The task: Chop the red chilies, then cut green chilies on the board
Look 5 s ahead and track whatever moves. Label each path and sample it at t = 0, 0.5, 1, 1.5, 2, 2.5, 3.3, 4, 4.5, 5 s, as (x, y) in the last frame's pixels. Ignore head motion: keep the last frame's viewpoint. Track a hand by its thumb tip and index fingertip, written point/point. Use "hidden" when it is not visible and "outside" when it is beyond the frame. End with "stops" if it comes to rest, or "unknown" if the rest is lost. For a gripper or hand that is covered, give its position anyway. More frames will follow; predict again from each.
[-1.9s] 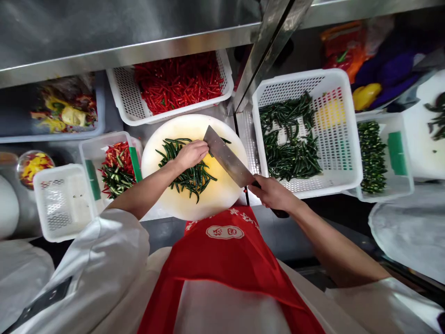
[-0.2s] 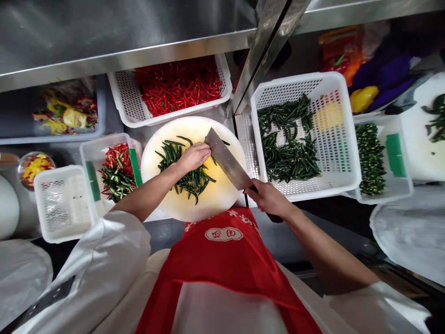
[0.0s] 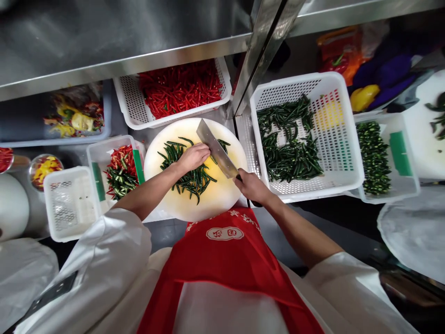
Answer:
steel cleaver with black handle: (222, 155) (221, 168) (223, 167) (207, 155) (209, 174) (206, 170) (198, 178) (188, 183) (191, 184) (188, 193)
green chili: (186, 140) (188, 143) (203, 158) hidden hidden hidden hidden hidden hidden hidden
left hand: (209, 155)/(210, 158) (185, 141)/(188, 144) (201, 157)/(201, 160) (197, 159)/(199, 162) (163, 151)/(167, 150) (186, 164)/(189, 164) (178, 167)/(181, 169) (164, 181)/(166, 179) (173, 178)/(179, 177) (167, 180)/(172, 181)
right hand: (234, 180)/(236, 180) (238, 193)/(240, 196) (238, 192)/(243, 196) (222, 179)/(225, 181) (226, 199)/(232, 203) (222, 198)/(227, 201) (211, 203)/(216, 207) (204, 207)/(208, 209) (205, 211)/(209, 215) (203, 221)/(209, 225)

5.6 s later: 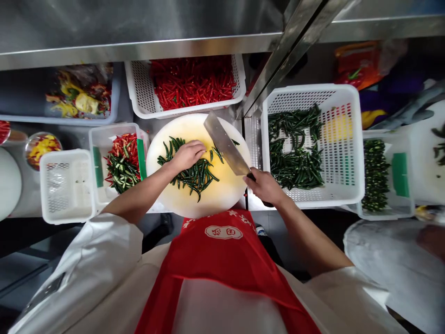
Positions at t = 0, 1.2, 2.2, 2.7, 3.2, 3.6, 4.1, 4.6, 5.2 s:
steel cleaver with black handle: (230, 151) (229, 169) (225, 170) (225, 172) (212, 160) (216, 173) (220, 172) (208, 160) (212, 173)
left hand: (205, 153)/(208, 153) (207, 160)/(207, 162) (202, 163)/(206, 162) (202, 160)/(203, 160) (199, 162)/(202, 162) (194, 166)/(196, 167) (196, 162)/(199, 165) (195, 160)/(198, 162) (186, 161)/(186, 161)
right hand: (243, 177)/(247, 181) (244, 196)/(249, 200) (239, 197)/(243, 201) (239, 199)/(243, 202) (226, 186)/(228, 187) (231, 199)/(235, 202) (234, 199)/(238, 203) (218, 187)/(220, 189) (225, 199)/(228, 201)

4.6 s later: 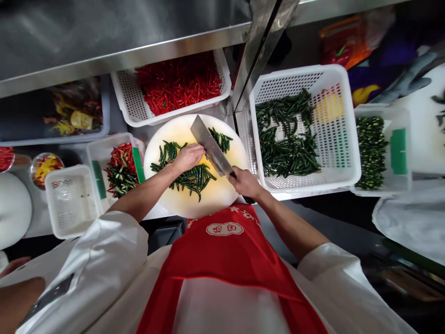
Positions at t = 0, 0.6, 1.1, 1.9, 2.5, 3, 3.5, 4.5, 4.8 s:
steel cleaver with black handle: (215, 151) (221, 163) (221, 159) (208, 149) (222, 159) (224, 166) (228, 168) (231, 160) (232, 157)
left hand: (202, 154)/(205, 156) (195, 155)/(194, 155) (198, 151)/(200, 152) (198, 155)/(200, 156) (201, 158)/(206, 156) (201, 161)/(204, 161) (201, 160)/(204, 162) unknown
right hand: (229, 176)/(230, 178) (237, 186)/(241, 189) (237, 184)/(241, 187) (224, 174)/(227, 175) (238, 185)/(242, 188) (241, 191)/(245, 194) (250, 191)/(252, 193) unknown

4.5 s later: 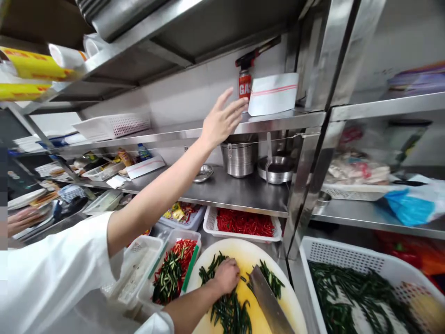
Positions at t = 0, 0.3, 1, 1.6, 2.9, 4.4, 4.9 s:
steel cleaver with black handle: (281, 320) (283, 316) (290, 304) (285, 319) (282, 298) (281, 296) (286, 297)
left hand: (224, 96)/(234, 81) (198, 154)/(206, 152) (249, 279)/(252, 280) (248, 278)/(244, 281) (255, 275)/(258, 278) (260, 296)/(256, 296) (257, 279)/(260, 283)

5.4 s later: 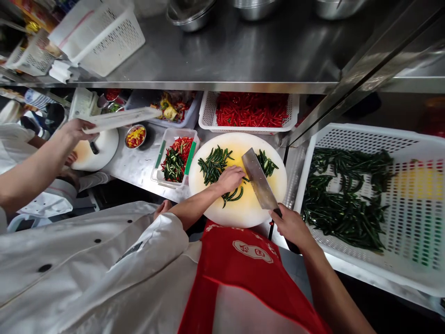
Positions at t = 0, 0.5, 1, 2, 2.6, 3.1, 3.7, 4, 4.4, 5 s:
steel cleaver with black handle: (262, 184) (262, 182) (268, 189) (272, 189) (277, 188) (281, 188) (283, 190) (285, 190) (291, 196) (280, 182)
green chili: hidden hidden hidden hidden (257, 175) (261, 180) (265, 181) (266, 183) (269, 184) (271, 181)
left hand: (242, 178)/(244, 178) (244, 176)/(247, 177) (249, 176)/(248, 178) (247, 190)/(244, 189) (260, 174)/(254, 176) (257, 175)/(258, 178) (262, 183)/(263, 181) (265, 188)/(266, 182) (268, 184)/(266, 182) (267, 178)/(266, 182)
right hand: (270, 210)/(272, 214) (273, 210)/(275, 215) (283, 216)/(285, 222) (287, 216)/(292, 221) (290, 217)/(294, 223) (293, 217)/(296, 224) (297, 220)/(299, 226) (301, 222)/(303, 228) (309, 231)/(313, 237) (293, 213)/(295, 217)

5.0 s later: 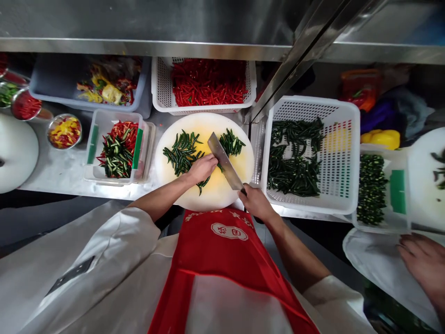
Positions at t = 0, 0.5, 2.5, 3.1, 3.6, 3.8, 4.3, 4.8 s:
steel cleaver with black handle: (227, 166) (233, 176) (241, 170) (245, 174) (245, 171) (246, 181) (256, 173) (263, 171)
green chili: hidden hidden hidden hidden hidden hidden (231, 166) (242, 162)
left hand: (216, 164)/(216, 168) (212, 164)/(212, 166) (219, 162)/(222, 163) (222, 162)/(221, 165) (212, 165)/(210, 167) (211, 179)/(208, 177) (227, 168)/(227, 168) (243, 161)/(243, 162)
right hand: (239, 192)/(241, 195) (245, 202)/(248, 207) (256, 194)/(257, 198) (261, 198)/(264, 202) (260, 196)/(260, 199) (263, 203)/(264, 207) (270, 194)/(264, 193) (284, 203)/(276, 195)

